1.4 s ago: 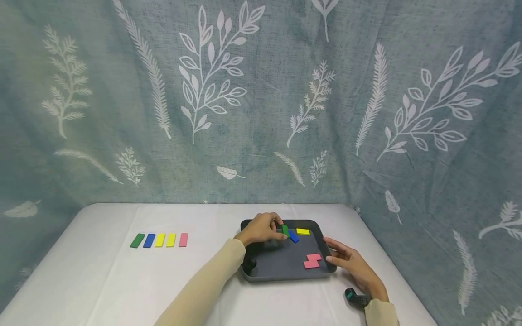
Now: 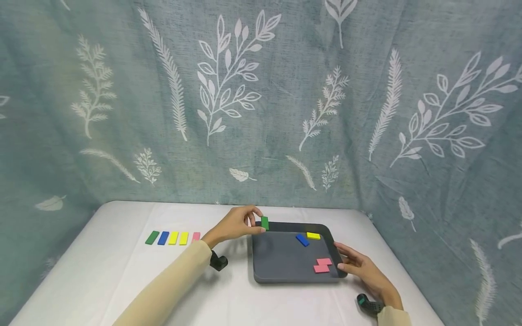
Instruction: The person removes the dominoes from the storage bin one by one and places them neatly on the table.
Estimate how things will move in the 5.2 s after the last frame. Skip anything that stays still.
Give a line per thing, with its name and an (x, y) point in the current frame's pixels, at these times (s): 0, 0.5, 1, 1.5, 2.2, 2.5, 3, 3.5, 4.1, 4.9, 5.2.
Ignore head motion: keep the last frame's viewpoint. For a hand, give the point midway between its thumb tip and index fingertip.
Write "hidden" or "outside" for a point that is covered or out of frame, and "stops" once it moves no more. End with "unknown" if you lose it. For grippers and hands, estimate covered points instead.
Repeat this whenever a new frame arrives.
green domino: (265, 223) (243, 224) (221, 222) (199, 229) (166, 246) (155, 250) (148, 253) stops
left hand: (270, 222) (248, 223) (226, 221) (205, 228) (173, 243) (164, 246) (157, 249) (155, 250) (158, 238) (212, 222) (234, 218)

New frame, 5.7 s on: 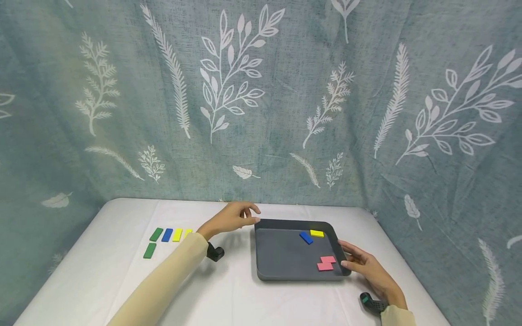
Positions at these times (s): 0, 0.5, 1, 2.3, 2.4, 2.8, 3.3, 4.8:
left hand: (266, 216) (292, 218) (304, 223) (316, 234) (316, 234) (315, 235) (315, 239) (307, 237)

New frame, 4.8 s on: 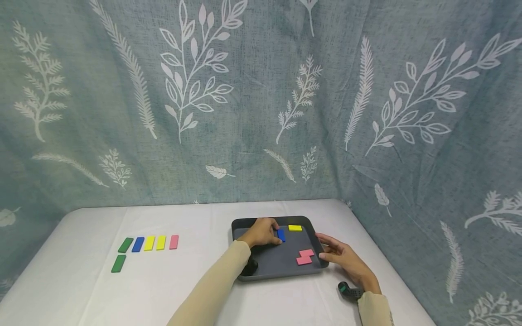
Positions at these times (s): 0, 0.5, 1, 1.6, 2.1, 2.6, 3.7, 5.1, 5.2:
blue domino: (281, 235) (283, 229) (275, 224) (263, 223) (249, 223) (233, 225) (191, 232) (133, 256) (133, 257)
left hand: (286, 233) (287, 228) (280, 223) (268, 222) (255, 222) (239, 224) (201, 229) (145, 250) (145, 251)

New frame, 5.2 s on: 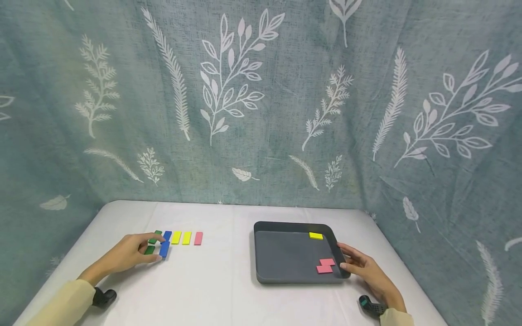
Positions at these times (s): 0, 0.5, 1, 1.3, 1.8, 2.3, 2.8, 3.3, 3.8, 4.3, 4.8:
left hand: (173, 245) (170, 249) (170, 249) (174, 238) (216, 228) (254, 222) (279, 226) (300, 231) (308, 233) (315, 235) (316, 238)

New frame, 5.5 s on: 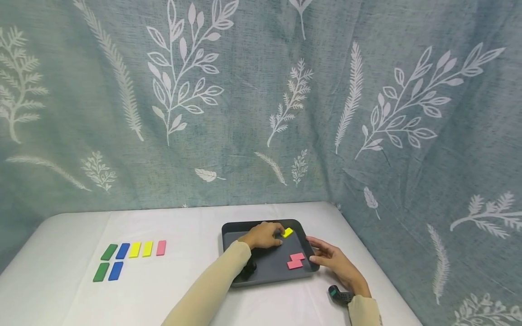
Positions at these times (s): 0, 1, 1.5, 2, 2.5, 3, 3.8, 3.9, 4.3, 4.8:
yellow domino: (287, 233) (282, 235) (283, 238) (283, 238) (279, 236) (273, 233) (248, 229) (244, 229) (223, 231) (201, 234)
left hand: (289, 235) (289, 234) (288, 235) (287, 236) (284, 233) (278, 232) (253, 228) (249, 228) (230, 230) (208, 232)

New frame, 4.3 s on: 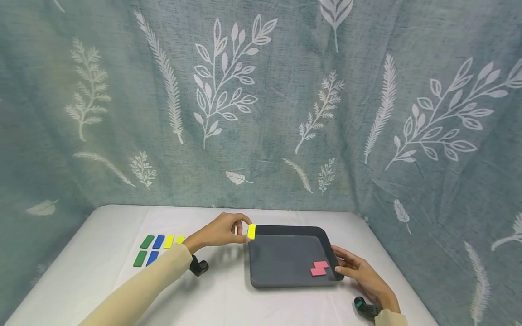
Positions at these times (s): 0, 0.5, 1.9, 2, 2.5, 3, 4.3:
yellow domino: (251, 231) (230, 232) (176, 248) (173, 250) (167, 255) (164, 258) (165, 259)
left hand: (257, 231) (237, 231) (185, 245) (183, 247) (176, 251) (174, 255) (221, 235)

